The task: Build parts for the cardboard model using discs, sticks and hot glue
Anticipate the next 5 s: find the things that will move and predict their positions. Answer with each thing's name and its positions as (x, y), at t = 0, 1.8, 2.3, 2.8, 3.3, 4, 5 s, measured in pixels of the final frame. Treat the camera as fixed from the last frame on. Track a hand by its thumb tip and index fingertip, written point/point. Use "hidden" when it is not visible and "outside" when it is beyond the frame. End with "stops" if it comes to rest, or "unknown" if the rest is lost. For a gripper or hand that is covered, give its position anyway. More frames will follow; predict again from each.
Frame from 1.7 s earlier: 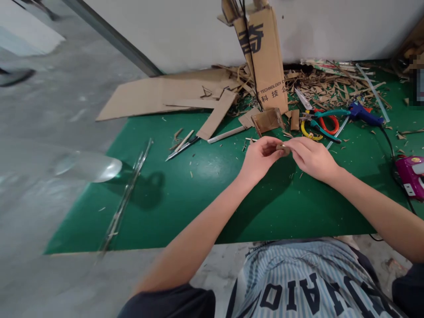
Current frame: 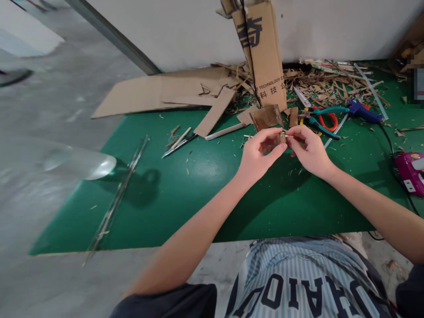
cardboard disc with short wooden peg: (283, 138) (274, 137) (277, 143) (279, 134) (267, 121) (268, 132) (258, 121)
long wooden stick: (274, 141) (274, 141) (274, 141) (274, 141) (274, 141) (277, 142) (301, 154)
teal-handled pliers: (320, 117) hidden (309, 96) stops
left hand: (287, 145)/(284, 132) (272, 133)/(270, 124) (275, 133)/(270, 134) (271, 130)/(267, 131) (267, 129)/(260, 133) (265, 133)/(263, 119) (262, 123)/(255, 131)

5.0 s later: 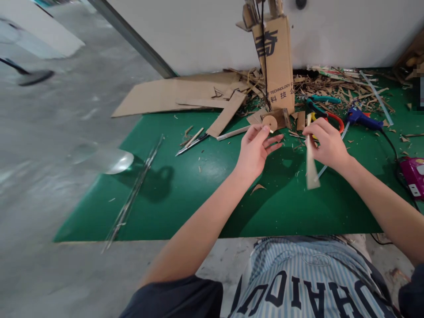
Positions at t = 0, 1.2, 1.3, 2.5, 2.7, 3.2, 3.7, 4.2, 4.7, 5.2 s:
cardboard disc with short wooden peg: (269, 124) (269, 127) (271, 127) (278, 136) (279, 137) (286, 142) (258, 121) (273, 129) (279, 128) (271, 123)
long wooden stick: (310, 155) (322, 148) (301, 135) (294, 142) (294, 143) (295, 145) (277, 127) (276, 131) (276, 129) (266, 121)
left hand: (273, 125)/(265, 132) (271, 129)/(272, 128) (272, 128)/(272, 129) (279, 137)/(282, 136) (280, 140)/(285, 136) (285, 143)/(291, 140) (260, 124)/(263, 117) (274, 135)/(279, 125) (276, 135)/(282, 124) (269, 130)/(274, 118)
right hand: (306, 135)/(298, 138) (304, 134)/(298, 135) (291, 143)/(294, 132) (300, 145)/(297, 146) (300, 146)/(298, 148) (297, 145)/(295, 150) (301, 138)/(295, 137) (298, 140)/(294, 145) (289, 144)/(286, 134) (292, 140)/(296, 149)

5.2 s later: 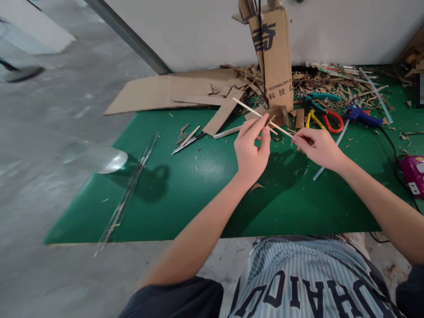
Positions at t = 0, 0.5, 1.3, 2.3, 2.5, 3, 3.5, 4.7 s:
cardboard disc with short wooden peg: (270, 121) (253, 114) (278, 128) (293, 140) (293, 141) (297, 146) (297, 148) (295, 142)
long wooden stick: (264, 118) (260, 118) (283, 141) (291, 131) (290, 131) (292, 126) stops
left hand: (268, 128)/(273, 115) (251, 118)/(255, 109) (276, 131)/(282, 128) (290, 143)/(299, 145) (289, 144)/(299, 146) (290, 149)/(303, 148) (290, 150)/(304, 148) (290, 145)/(297, 143)
right hand: (292, 138)/(296, 147) (304, 134)/(300, 116) (296, 190)/(278, 121) (292, 170)/(291, 140) (293, 171)/(292, 143) (293, 173)/(295, 148) (292, 173)/(297, 150) (293, 163)/(284, 139)

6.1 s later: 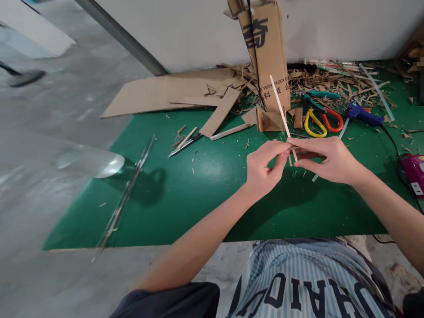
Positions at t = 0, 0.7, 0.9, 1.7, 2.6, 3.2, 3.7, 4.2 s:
cardboard disc with short wooden peg: (293, 147) (295, 150) (295, 150) (300, 155) (293, 160) (285, 145) (283, 141) (278, 125)
long wooden stick: (284, 119) (274, 112) (273, 109) (308, 112) (288, 104) (252, 102) (251, 93) (265, 57)
blue hot glue gun: (360, 112) (360, 112) (360, 112) (360, 112) (360, 112) (358, 112) (375, 95) (354, 118)
left hand: (286, 152)/(296, 151) (290, 158)/(301, 155) (290, 158)/(302, 155) (297, 160)/(300, 160) (296, 141)/(295, 135) (278, 131)/(280, 124) (277, 126)/(278, 122) (284, 93)/(277, 94)
right hand: (296, 163)/(280, 143) (298, 156)/(287, 149) (297, 155)/(287, 150) (298, 146)/(299, 146) (290, 153)/(289, 153) (363, 120)/(363, 111) (367, 113)/(379, 92) (333, 118)/(329, 117)

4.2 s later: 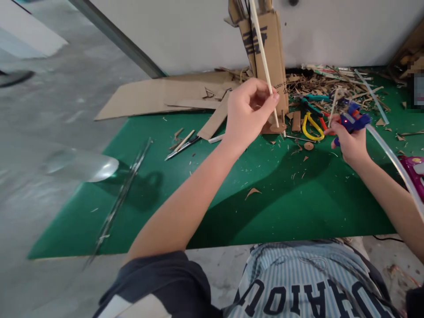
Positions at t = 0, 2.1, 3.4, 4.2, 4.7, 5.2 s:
cardboard disc with short wooden peg: (278, 127) (283, 132) (279, 133) (294, 139) (281, 131) (279, 133)
long wooden stick: (264, 62) (276, 70) (275, 75) (271, 83) (264, 67) (282, 71)
blue hot glue gun: (351, 121) (358, 111) (322, 139) (340, 130) (322, 140) (320, 140)
left hand: (283, 96)/(276, 97) (291, 107)/(282, 113) (281, 112)/(280, 111) (287, 107)/(287, 107) (279, 100)/(276, 96) (287, 106)/(284, 105)
right hand: (330, 121)/(326, 120) (336, 118)/(344, 121) (308, 146)/(315, 154) (332, 122)/(327, 139) (310, 146)/(316, 157) (307, 148)/(315, 156)

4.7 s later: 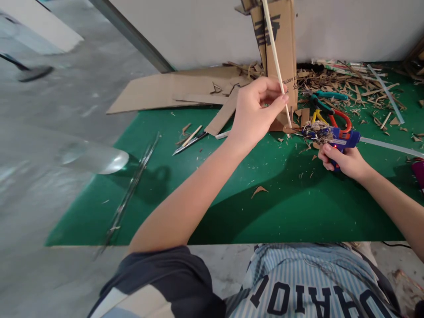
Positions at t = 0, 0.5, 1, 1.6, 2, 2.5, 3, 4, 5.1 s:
cardboard disc with short wooden peg: (291, 129) (289, 131) (289, 132) (288, 133) (290, 133) (289, 133) (290, 135) (286, 139) (286, 141)
long wooden stick: (276, 60) (296, 64) (300, 67) (299, 68) (295, 69) (296, 69) (287, 69) (282, 72) (298, 72)
blue hot glue gun: (337, 139) (334, 140) (332, 140) (333, 141) (332, 141) (332, 141) (334, 142) (336, 145) (331, 148)
left hand: (291, 95)/(286, 92) (299, 102)/(295, 101) (299, 106)/(297, 103) (300, 105)/(298, 105) (297, 106)/(297, 106) (296, 107)/(299, 109) (292, 104)/(295, 102) (285, 101)/(293, 98) (295, 109)/(302, 101)
right hand: (322, 145)/(326, 156) (319, 147)/(325, 156) (317, 148)/(323, 156) (315, 149)/(322, 156) (314, 149)/(322, 156) (315, 148)/(322, 156) (314, 150)/(324, 160) (316, 154)/(326, 164) (312, 157)/(322, 166)

